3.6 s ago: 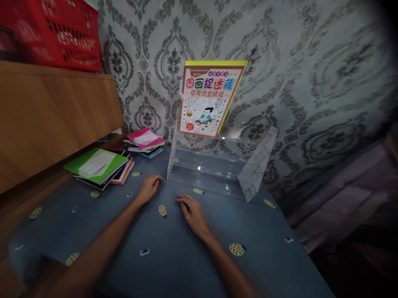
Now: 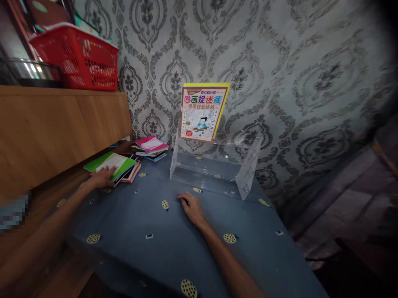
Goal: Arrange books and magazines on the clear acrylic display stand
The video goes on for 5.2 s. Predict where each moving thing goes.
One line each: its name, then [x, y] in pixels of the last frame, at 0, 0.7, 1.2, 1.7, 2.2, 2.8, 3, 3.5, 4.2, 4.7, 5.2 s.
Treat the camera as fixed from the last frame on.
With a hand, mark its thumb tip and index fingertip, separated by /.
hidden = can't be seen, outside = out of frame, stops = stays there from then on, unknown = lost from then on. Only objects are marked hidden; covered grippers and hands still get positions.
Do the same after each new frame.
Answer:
green picture puzzle book: [112, 165] [117, 167] [137, 177] [158, 204] [165, 213] [160, 212] [162, 212] [164, 212] [171, 199] [182, 210] [180, 217]
left hand: [114, 183]/[115, 166] [124, 180]/[125, 173] [142, 195]/[150, 190] [183, 228]/[181, 222] [165, 205]/[169, 200] [153, 193]/[156, 190] [152, 193]/[155, 189] [164, 241]/[170, 217] [165, 190]/[156, 200] [167, 194]/[162, 201] [167, 197]/[171, 193]
right hand: [182, 200]/[175, 200] [183, 200]/[175, 200] [179, 201]/[175, 192] [183, 205]/[177, 203] [184, 209]/[179, 205] [160, 214]/[158, 202] [174, 208]/[175, 197] [181, 211]/[182, 200] [203, 194]/[197, 191] [196, 201]/[191, 202] [196, 201]/[194, 201]

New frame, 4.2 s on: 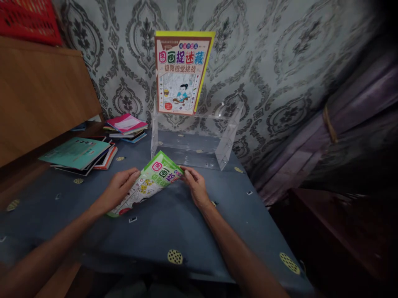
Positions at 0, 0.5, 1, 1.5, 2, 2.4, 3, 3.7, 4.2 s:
green picture puzzle book: [149, 182] [164, 191] [163, 196] stops
left hand: [143, 173]/[135, 184] [147, 176]/[143, 183] [149, 178]/[153, 174] [150, 179]/[153, 175] [150, 178]/[154, 175] [151, 183]/[157, 176] [174, 206]/[182, 198] [161, 214]/[169, 207] [82, 167]/[82, 158]
right hand: [185, 171]/[179, 168] [178, 178]/[174, 179] [179, 178]/[177, 178] [164, 178]/[166, 170] [175, 179]/[176, 171] [175, 179]/[175, 170] [180, 178]/[176, 171] [177, 184]/[175, 176] [177, 184]/[175, 177]

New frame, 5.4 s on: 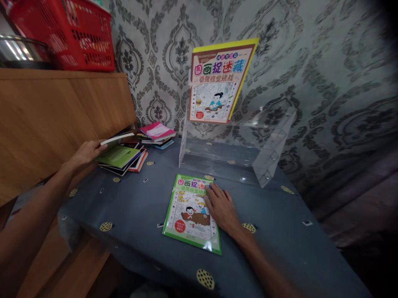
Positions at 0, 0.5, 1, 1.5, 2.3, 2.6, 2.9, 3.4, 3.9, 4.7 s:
teal book: [109, 142] [116, 155] stops
left hand: [106, 144]/[107, 143] [120, 166]/[120, 158] [173, 187]/[177, 180] [184, 186]/[189, 182] [184, 186]/[187, 182] [186, 191]/[190, 183] [201, 212]/[205, 199] [208, 237]/[213, 222] [201, 225]/[208, 220] [195, 212]/[201, 204]
right hand: [205, 197]/[203, 188] [206, 197]/[204, 188] [207, 197]/[204, 188] [189, 189]/[187, 180] [206, 194]/[206, 184] [207, 194]/[206, 184] [211, 194]/[206, 185] [210, 198]/[207, 189] [212, 224]/[208, 210] [209, 235]/[205, 214]

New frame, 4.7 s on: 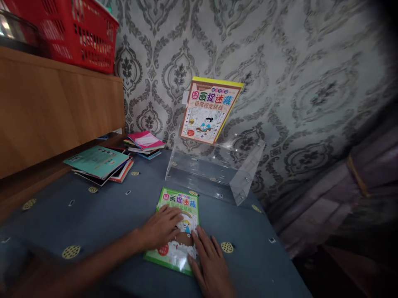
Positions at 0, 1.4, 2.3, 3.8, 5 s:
green picture puzzle book: [176, 228] [179, 220] [185, 205] [186, 215] [185, 218]
pink book: [146, 140] [146, 140] [146, 140] [149, 127] [151, 139]
left hand: [179, 230]/[186, 221] [168, 189]/[169, 188] [171, 182]/[173, 188] [142, 127]/[140, 129] [149, 148]/[150, 147]
right hand: [191, 255]/[188, 232] [194, 203]/[195, 194] unknown

